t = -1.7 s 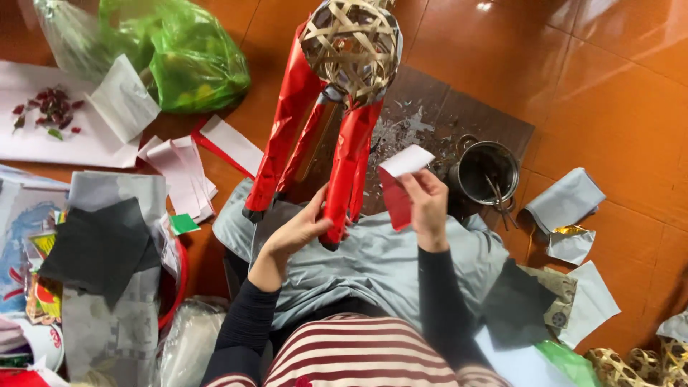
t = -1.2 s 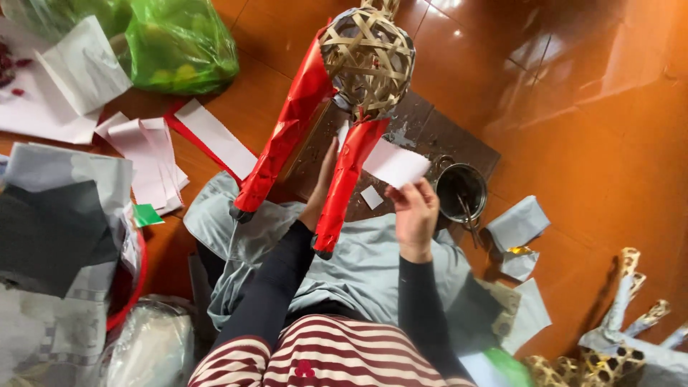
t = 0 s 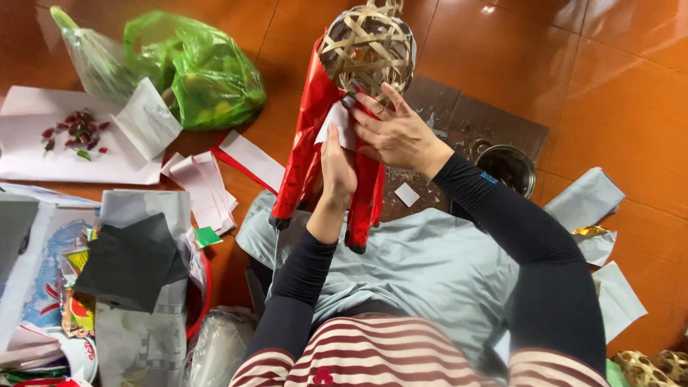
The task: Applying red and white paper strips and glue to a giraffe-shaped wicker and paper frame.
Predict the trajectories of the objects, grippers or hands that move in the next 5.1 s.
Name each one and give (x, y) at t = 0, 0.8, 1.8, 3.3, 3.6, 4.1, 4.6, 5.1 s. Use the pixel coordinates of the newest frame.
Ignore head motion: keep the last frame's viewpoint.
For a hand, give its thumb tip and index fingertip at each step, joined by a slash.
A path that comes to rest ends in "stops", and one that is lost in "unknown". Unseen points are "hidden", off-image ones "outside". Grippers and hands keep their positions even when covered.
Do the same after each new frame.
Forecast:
wicker giraffe frame with red legs: (349, 95) (346, 89) (351, 92) (365, 88) (363, 87) (362, 97) (355, 85) (328, 84)
short red and white paper strip: (337, 124) (371, 114) (385, 106) (386, 107) (386, 99) hidden hidden hidden
left hand: (332, 126)/(347, 110) (382, 120)/(357, 86) (385, 149)/(347, 94) (374, 107)/(367, 93) (390, 174)/(345, 134) (371, 208)/(336, 161) (325, 217)/(311, 181) (315, 207)/(292, 174)
right hand: (360, 150)/(359, 127) (395, 137)/(387, 118) (402, 106)/(394, 105) (386, 91)/(394, 71) (363, 94)/(409, 61) (377, 108)/(436, 70) (366, 234)/(382, 173) (363, 211)/(379, 166)

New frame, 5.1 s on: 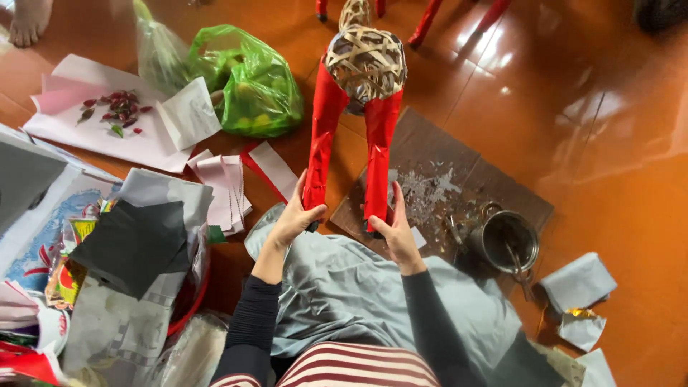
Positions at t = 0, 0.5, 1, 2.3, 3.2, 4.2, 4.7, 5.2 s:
wicker giraffe frame with red legs: (360, 102) (363, 88) stops
bunch of red and white paper strips: (273, 170) (273, 170) (273, 170) (256, 184) (374, 260) (404, 235) (413, 250) (389, 253)
single red paper strip with white back: hidden hidden hidden (267, 162) (267, 162) (267, 162) (267, 162) (292, 158)
left hand: (325, 207)/(310, 174) (261, 220)/(258, 213) (238, 197)/(236, 192) (231, 180)/(226, 176) (346, 284)/(341, 269) (359, 251)/(360, 247) (267, 156)/(258, 146) (274, 176)/(268, 166)
right hand: (371, 219)/(392, 182) (395, 244)/(396, 241) (324, 316)/(321, 317) (278, 313)/(282, 304) (388, 253)/(397, 239) (387, 252)/(385, 238) (412, 237)/(414, 235) (388, 238)/(385, 233)

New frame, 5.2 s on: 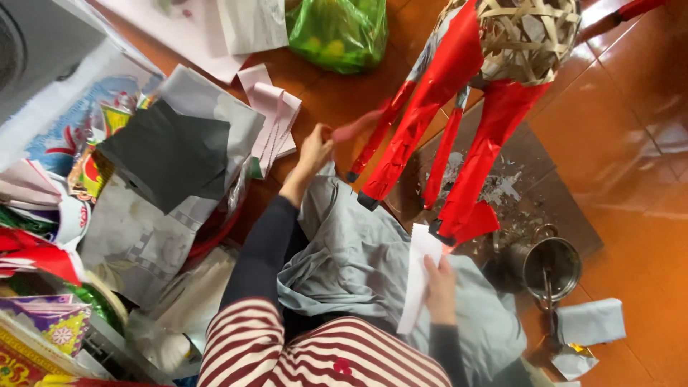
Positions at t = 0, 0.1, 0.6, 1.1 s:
bunch of red and white paper strips: (421, 269) (417, 267) (436, 262) (450, 265)
single red paper strip with white back: (357, 127) (358, 133) (408, 274) (417, 290)
left hand: (331, 140)/(329, 126) (335, 168)/(337, 152) (392, 291)/(413, 262) (412, 296)/(425, 284)
right hand: (428, 257)/(425, 248) (425, 255)/(422, 249) (438, 265)/(424, 253) (450, 273)/(445, 265)

